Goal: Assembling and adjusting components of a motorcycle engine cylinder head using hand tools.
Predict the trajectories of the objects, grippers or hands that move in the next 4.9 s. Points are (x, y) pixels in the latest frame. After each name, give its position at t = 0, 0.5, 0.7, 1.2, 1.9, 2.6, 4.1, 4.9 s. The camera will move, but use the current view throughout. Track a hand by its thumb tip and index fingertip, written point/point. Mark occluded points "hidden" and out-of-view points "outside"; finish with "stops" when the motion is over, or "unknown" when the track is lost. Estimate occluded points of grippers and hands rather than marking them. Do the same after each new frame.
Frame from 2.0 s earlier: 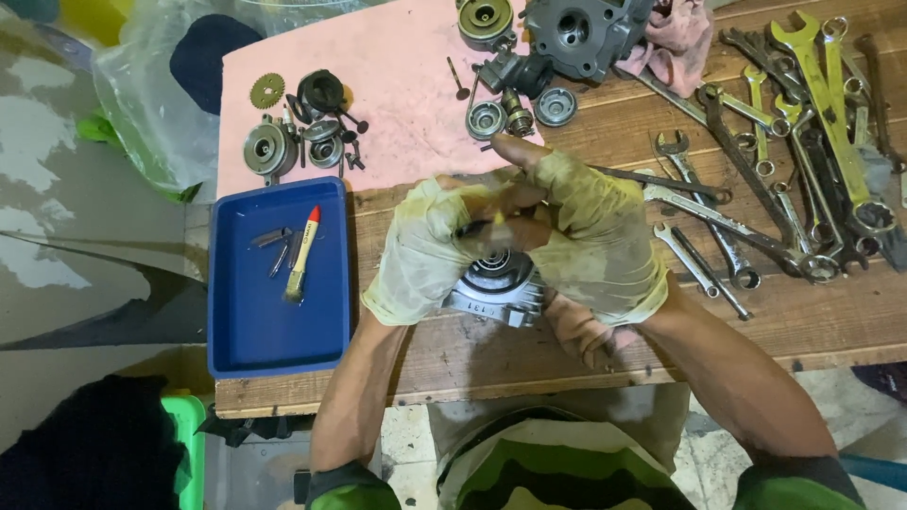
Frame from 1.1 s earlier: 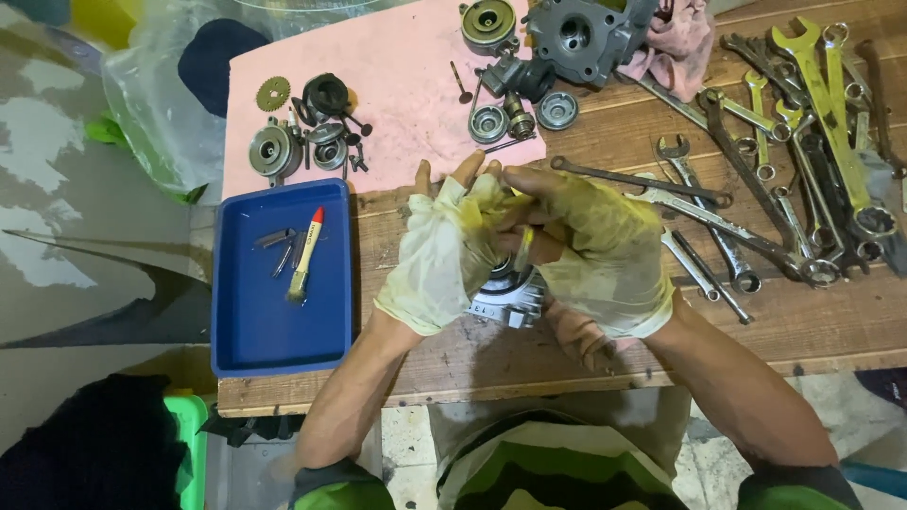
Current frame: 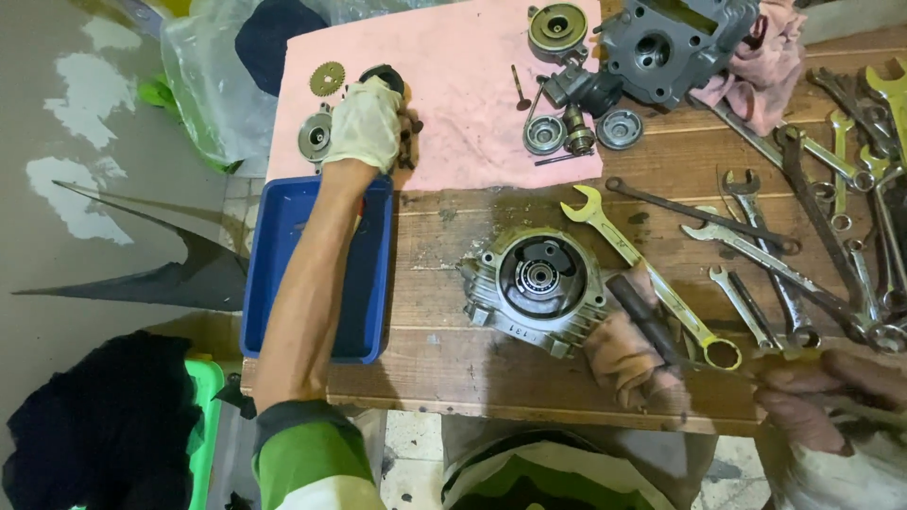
long L-shaped hex key: (829, 390) (820, 393) (785, 372) (765, 331) (745, 328) (747, 320) (693, 338) (683, 344)
left hand: (401, 98)/(397, 106) (412, 113)/(409, 106) (433, 111)/(431, 105) (541, 251)/(557, 219) (566, 241)/(585, 216) (550, 257)/(594, 208) (555, 233)/(573, 240) (512, 157)/(561, 191)
right hand: (833, 361)/(800, 392) (847, 447)/(876, 419) (779, 345)/(773, 350) (735, 311)/(725, 292) (717, 316)/(759, 320) (737, 312)/(765, 316) (686, 336)/(700, 337) (669, 339)/(680, 336)

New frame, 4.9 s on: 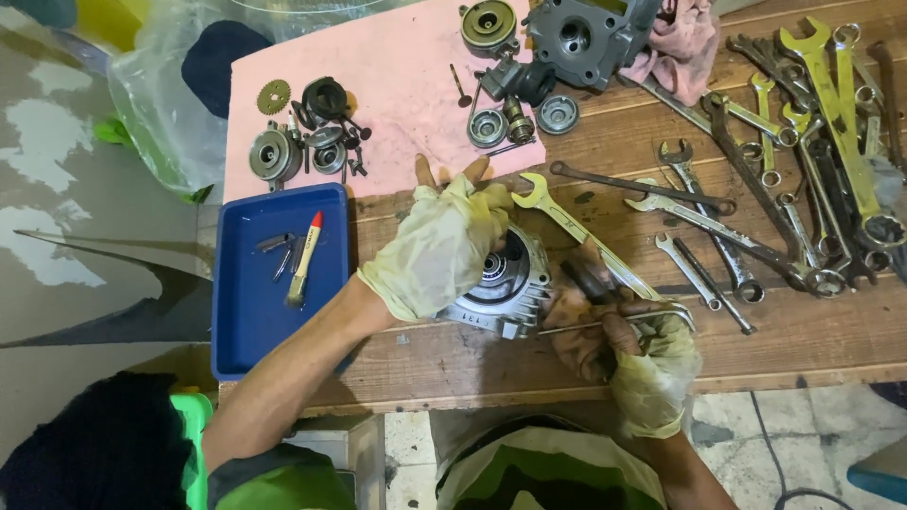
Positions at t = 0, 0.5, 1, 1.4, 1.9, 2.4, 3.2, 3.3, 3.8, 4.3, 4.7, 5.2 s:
silver finned cylinder head: (492, 279) (492, 279) (492, 279) (492, 279) (492, 279) (492, 279) (492, 279) (492, 279) (485, 276) (485, 271) (471, 296) (421, 285)
long L-shaped hex key: (624, 319) (616, 334) (621, 340) (619, 336) (622, 342) (615, 337) (630, 327) (643, 302) (600, 221) (612, 235) stops
left hand: (440, 159)/(488, 186) (364, 105)/(374, 109) (291, 129)/(293, 128) (303, 141)/(302, 137) (377, 109)/(376, 101) (416, 120)/(425, 125) (469, 261)/(472, 212) (477, 270)/(476, 210) (488, 249)/(495, 210) (474, 250)/(489, 224) (446, 278)/(449, 237) (410, 303)/(391, 273)
right hand: (610, 316)/(621, 311) (607, 332)/(617, 331) (616, 328)/(627, 337) (619, 331)/(627, 333) (613, 334)/(630, 335) (613, 333)/(624, 330) (651, 334)/(647, 322) (634, 321)/(651, 292) (584, 247)/(588, 223) (491, 321)/(514, 247) (478, 334)/(503, 247) (465, 339)/(456, 254)

